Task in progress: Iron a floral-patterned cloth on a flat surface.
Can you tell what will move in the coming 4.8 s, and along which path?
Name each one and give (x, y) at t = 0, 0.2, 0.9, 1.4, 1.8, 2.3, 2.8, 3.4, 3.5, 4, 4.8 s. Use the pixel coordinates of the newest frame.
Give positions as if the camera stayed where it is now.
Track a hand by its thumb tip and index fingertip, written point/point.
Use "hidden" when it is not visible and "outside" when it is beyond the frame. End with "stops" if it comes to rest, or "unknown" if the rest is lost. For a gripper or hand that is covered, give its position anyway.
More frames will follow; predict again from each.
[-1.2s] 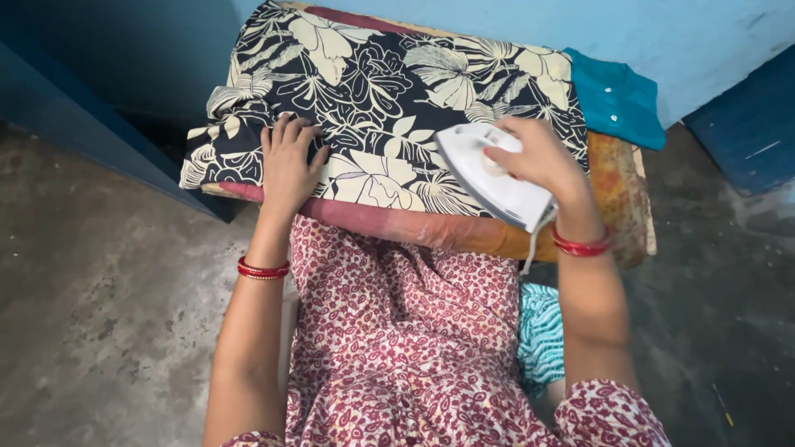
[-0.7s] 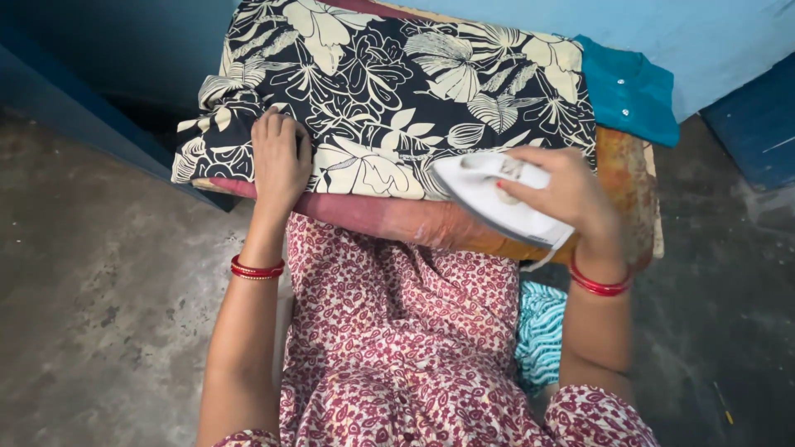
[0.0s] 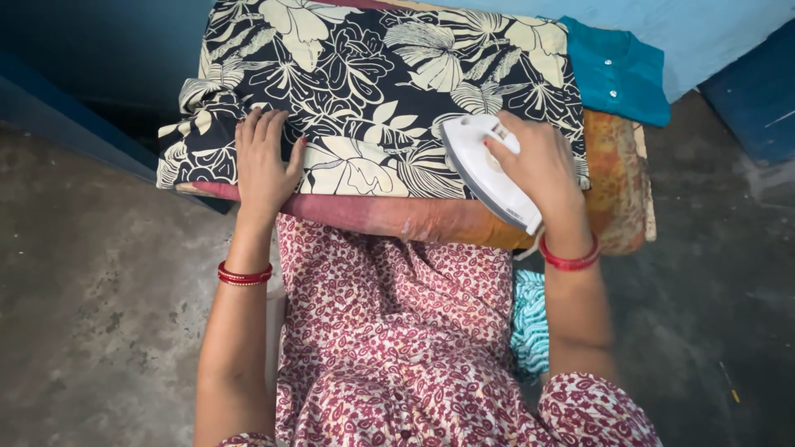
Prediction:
white clothes iron: (492, 169) (522, 187) (584, 177) (677, 169) (668, 163) (675, 161) (590, 169) (536, 143) (537, 143) (491, 207) (428, 153)
left hand: (302, 141)/(283, 113) (304, 143)/(292, 120) (483, 202)/(485, 175) (568, 190)/(568, 175) (575, 174)/(572, 169) (573, 140)/(577, 125) (484, 142)/(481, 119) (462, 169)/(449, 128) (461, 168)/(448, 127) (367, 162)/(349, 119) (334, 153)/(319, 116)
right hand: (487, 141)/(498, 115) (519, 156)/(531, 131) (588, 151)/(605, 140) (690, 144)/(715, 133) (682, 136)/(700, 127) (685, 135)/(702, 127) (592, 140)/(610, 117) (533, 107)/(557, 101) (532, 110)/(557, 102) (473, 188)/(491, 162) (407, 125)/(426, 105)

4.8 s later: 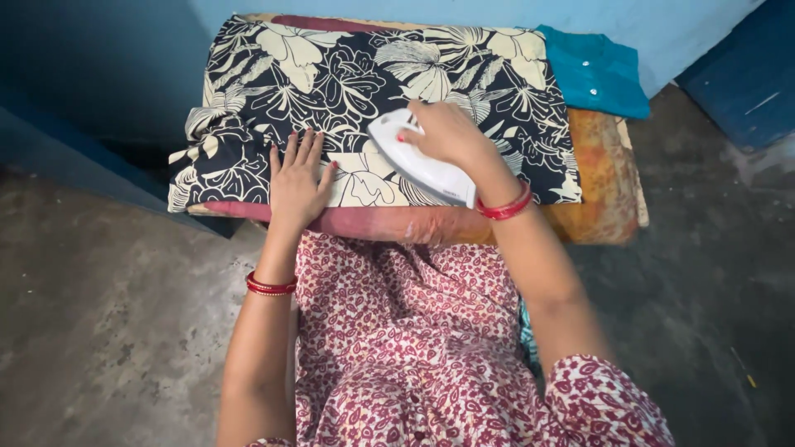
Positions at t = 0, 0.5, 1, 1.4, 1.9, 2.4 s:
white clothes iron: (422, 156) (397, 180) (347, 156) (373, 194) (323, 158) (347, 175)
left hand: (335, 163)/(318, 130) (298, 157)/(301, 128) (251, 142)/(253, 118) (245, 139)/(249, 118) (229, 140)/(234, 119) (231, 137)/(240, 118)
right hand: (401, 132)/(418, 112) (368, 174)/(383, 152) (315, 151)/(328, 126) (344, 199)/(349, 174) (292, 155)/(306, 129) (319, 181)/(328, 154)

